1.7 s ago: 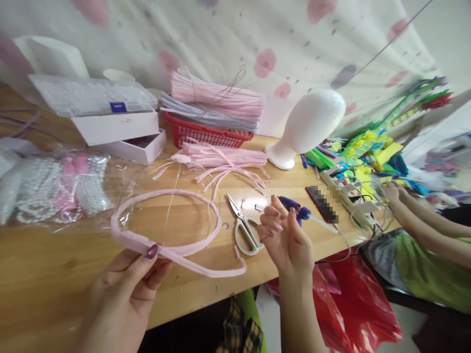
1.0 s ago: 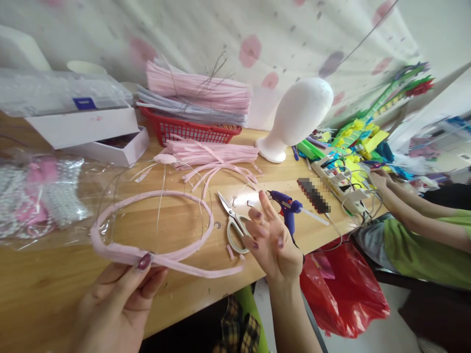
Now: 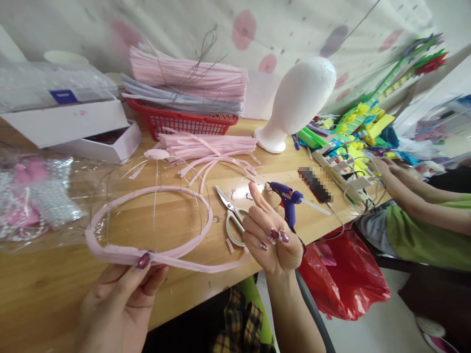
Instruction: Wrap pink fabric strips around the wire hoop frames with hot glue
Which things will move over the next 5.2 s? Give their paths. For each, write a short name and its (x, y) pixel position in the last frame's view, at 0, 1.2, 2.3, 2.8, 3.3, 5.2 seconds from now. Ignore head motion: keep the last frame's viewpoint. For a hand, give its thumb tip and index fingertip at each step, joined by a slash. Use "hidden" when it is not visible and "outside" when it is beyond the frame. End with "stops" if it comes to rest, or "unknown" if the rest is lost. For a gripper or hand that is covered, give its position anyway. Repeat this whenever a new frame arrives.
pink fabric-wrapped wire hoop frame: (149, 225) (161, 224) (161, 224) (161, 224) (161, 224) (161, 215)
left hand: (149, 253)/(136, 255) (182, 302)/(177, 297) (193, 303)/(186, 322) unknown
right hand: (279, 235)/(256, 182) (232, 288)/(240, 178) (208, 288)/(254, 209) (234, 273)/(249, 209) (234, 255)/(240, 216) (278, 212)/(264, 221)

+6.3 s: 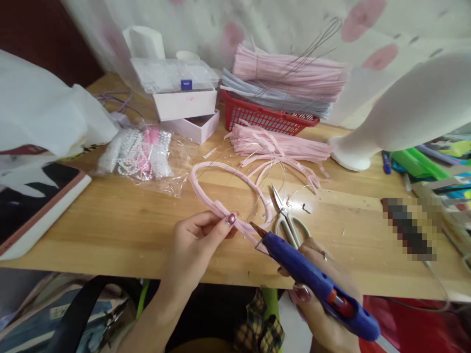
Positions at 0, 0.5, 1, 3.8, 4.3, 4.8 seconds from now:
blue hot glue gun: (316, 282) (316, 280) (317, 280) (358, 263) (378, 234) (372, 234)
left hand: (236, 216)/(234, 221) (238, 218)/(237, 219) (237, 218)/(237, 221) (212, 210)/(207, 213) (213, 208)/(205, 211) (212, 208)/(209, 210)
right hand: (292, 284)/(286, 281) (293, 282)/(290, 284) (292, 282)/(291, 283) (334, 248)/(324, 244) (360, 234)/(360, 242) (256, 256)/(253, 241)

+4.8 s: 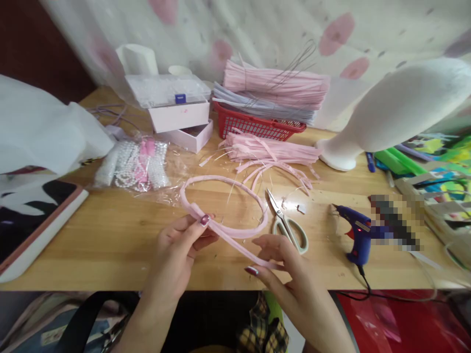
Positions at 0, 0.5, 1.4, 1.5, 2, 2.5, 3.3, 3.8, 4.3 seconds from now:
pink fabric-wrapped wire hoop frame: (224, 207) (222, 205) (233, 215) (235, 214) (244, 207) (245, 204) (244, 207) (262, 196) (263, 206)
left hand: (211, 215)/(207, 217) (208, 209)/(203, 213) (209, 208)/(206, 210) (204, 211)/(204, 205) (209, 204)/(212, 195) (241, 212)/(239, 209) (242, 216)/(244, 207) unknown
right hand: (255, 259)/(251, 244) (270, 253)/(269, 268) (272, 247)/(272, 261) (273, 242)/(275, 256) (284, 224)/(284, 238) (282, 223)/(285, 241) (282, 223)/(286, 238) (301, 215)/(299, 227) (307, 219)/(306, 231)

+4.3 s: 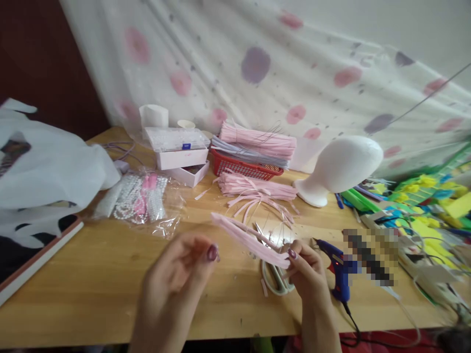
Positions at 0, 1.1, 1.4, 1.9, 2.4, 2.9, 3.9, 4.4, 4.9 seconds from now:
pink fabric-wrapped wire hoop frame: (252, 239) (234, 243) (235, 241) (233, 232) (231, 239) (233, 241) (234, 242) (231, 242) (225, 245)
left hand: (179, 272)/(181, 265) (213, 236)/(213, 238) (211, 233)/(215, 232) (226, 246)/(232, 249) (224, 244)/(220, 252) (226, 252)/(221, 245) (219, 253)/(209, 244) (215, 252)/(205, 243) (215, 250)/(205, 248)
right hand: (289, 251)/(289, 264) (274, 257)/(277, 271) (273, 259)/(277, 270) (265, 251)/(271, 261) (260, 261)/(268, 272) (257, 262)/(262, 271) (251, 266)/(252, 278) (248, 266)/(252, 279) (256, 266)/(259, 276)

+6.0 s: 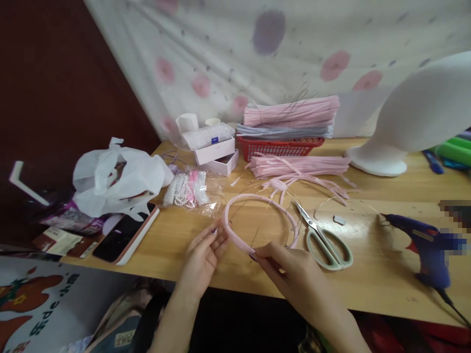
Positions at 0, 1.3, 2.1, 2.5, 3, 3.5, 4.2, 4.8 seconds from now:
pink fabric-wrapped wire hoop frame: (261, 225) (262, 209) (258, 208) (257, 207) (257, 209) (259, 209) (262, 207) (262, 211)
left hand: (218, 230)/(220, 222) (269, 227)/(272, 227) (258, 224)/(254, 211) (256, 222)/(252, 212) (252, 220)/(251, 219) (258, 226)/(256, 225) (258, 215)/(253, 216) (239, 203)/(237, 206)
right hand: (259, 255)/(258, 264) (287, 241)/(285, 245) (280, 235)/(278, 235) (278, 234)/(276, 235) (274, 236)/(272, 240) (274, 238)/(270, 236) (283, 234)/(281, 236) (284, 236)/(282, 239)

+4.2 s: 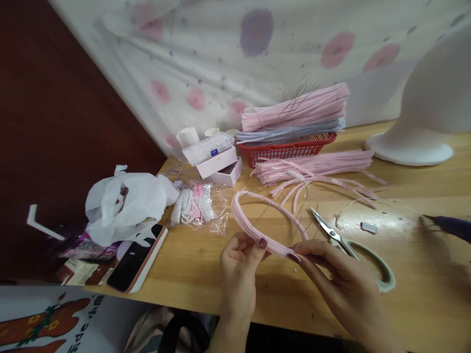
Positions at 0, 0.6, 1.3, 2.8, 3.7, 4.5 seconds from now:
pink fabric-wrapped wire hoop frame: (269, 225) (270, 230) (268, 231) (258, 231) (254, 228) (254, 227)
left hand: (265, 237)/(260, 236) (242, 224)/(242, 224) (247, 231)/(247, 236) (263, 250)/(259, 248) (249, 244)/(254, 246) (255, 250)/(253, 248)
right hand: (298, 256)/(296, 260) (300, 258)/(297, 263) (305, 258)/(305, 261) (293, 270)/(289, 273) (298, 259)/(287, 260) (294, 252)/(283, 253)

